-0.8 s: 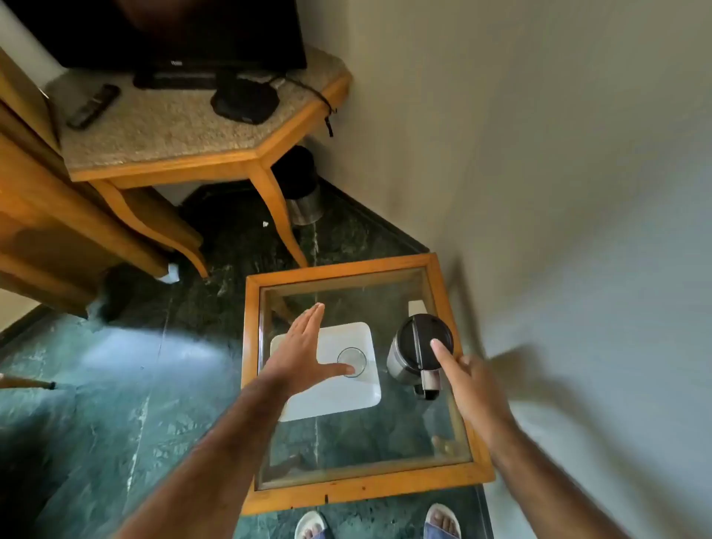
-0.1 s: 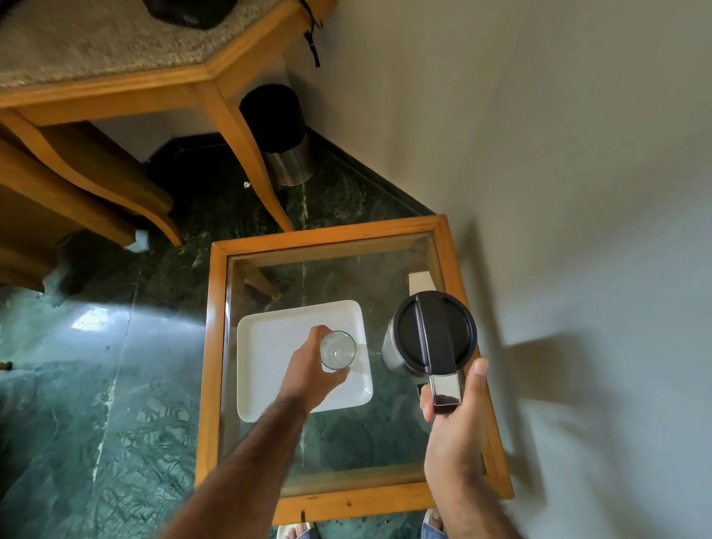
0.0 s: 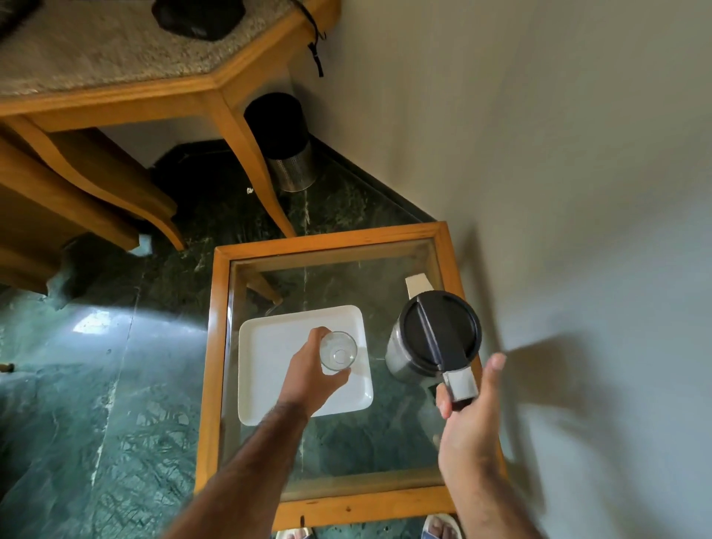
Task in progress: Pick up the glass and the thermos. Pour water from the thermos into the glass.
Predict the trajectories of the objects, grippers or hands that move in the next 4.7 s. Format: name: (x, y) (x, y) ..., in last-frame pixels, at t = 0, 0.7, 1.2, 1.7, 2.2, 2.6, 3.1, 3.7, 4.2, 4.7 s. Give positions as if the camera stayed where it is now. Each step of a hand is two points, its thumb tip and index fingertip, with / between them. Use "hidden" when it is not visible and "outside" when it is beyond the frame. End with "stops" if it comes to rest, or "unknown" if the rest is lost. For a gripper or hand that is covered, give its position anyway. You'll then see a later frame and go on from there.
clear drinking glass: (337, 352) (288, 328) hidden hidden hidden hidden hidden hidden hidden hidden
steel thermos with black lid: (433, 338) (557, 356) hidden hidden hidden hidden hidden hidden hidden hidden
left hand: (354, 374)/(333, 334) (334, 375)/(284, 286) unknown
right hand: (502, 360)/(445, 379) outside unknown

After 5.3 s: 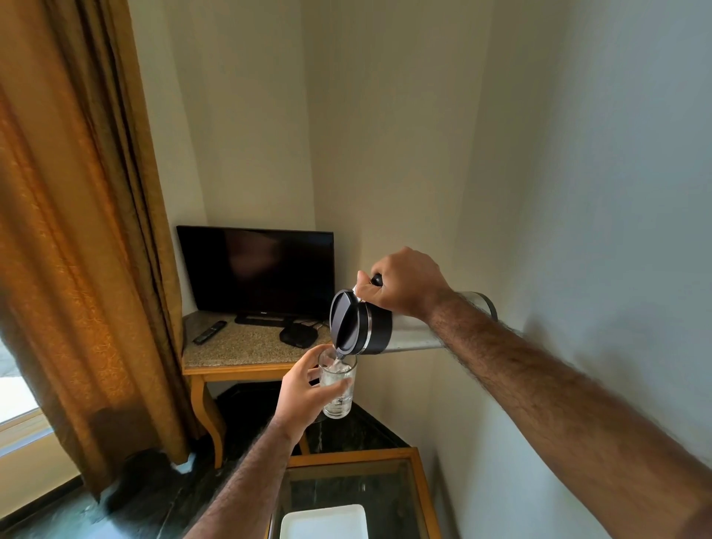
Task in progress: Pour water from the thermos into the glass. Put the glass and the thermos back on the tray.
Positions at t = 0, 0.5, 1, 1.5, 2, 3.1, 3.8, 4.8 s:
clear drinking glass: (338, 383) (338, 386) (338, 388) (338, 390) (339, 388) (346, 457) (343, 519) (344, 535)
steel thermos with black lid: (412, 325) (412, 326) (414, 328) (414, 333) (410, 356) (413, 441) (402, 481) (395, 500)
left hand: (352, 380)/(337, 346) (353, 382)/(337, 349) (356, 385)/(340, 349) (357, 386)/(340, 348) (350, 386)/(331, 354) (364, 471)/(344, 446) (355, 538)/(341, 506) outside/(342, 522)
right hand: (362, 275)/(397, 291) (361, 276)/(400, 290) (363, 279)/(401, 291) (366, 283)/(402, 296) (387, 289)/(415, 316) (440, 422)/(437, 421) (432, 478)/(425, 478) (421, 495)/(418, 496)

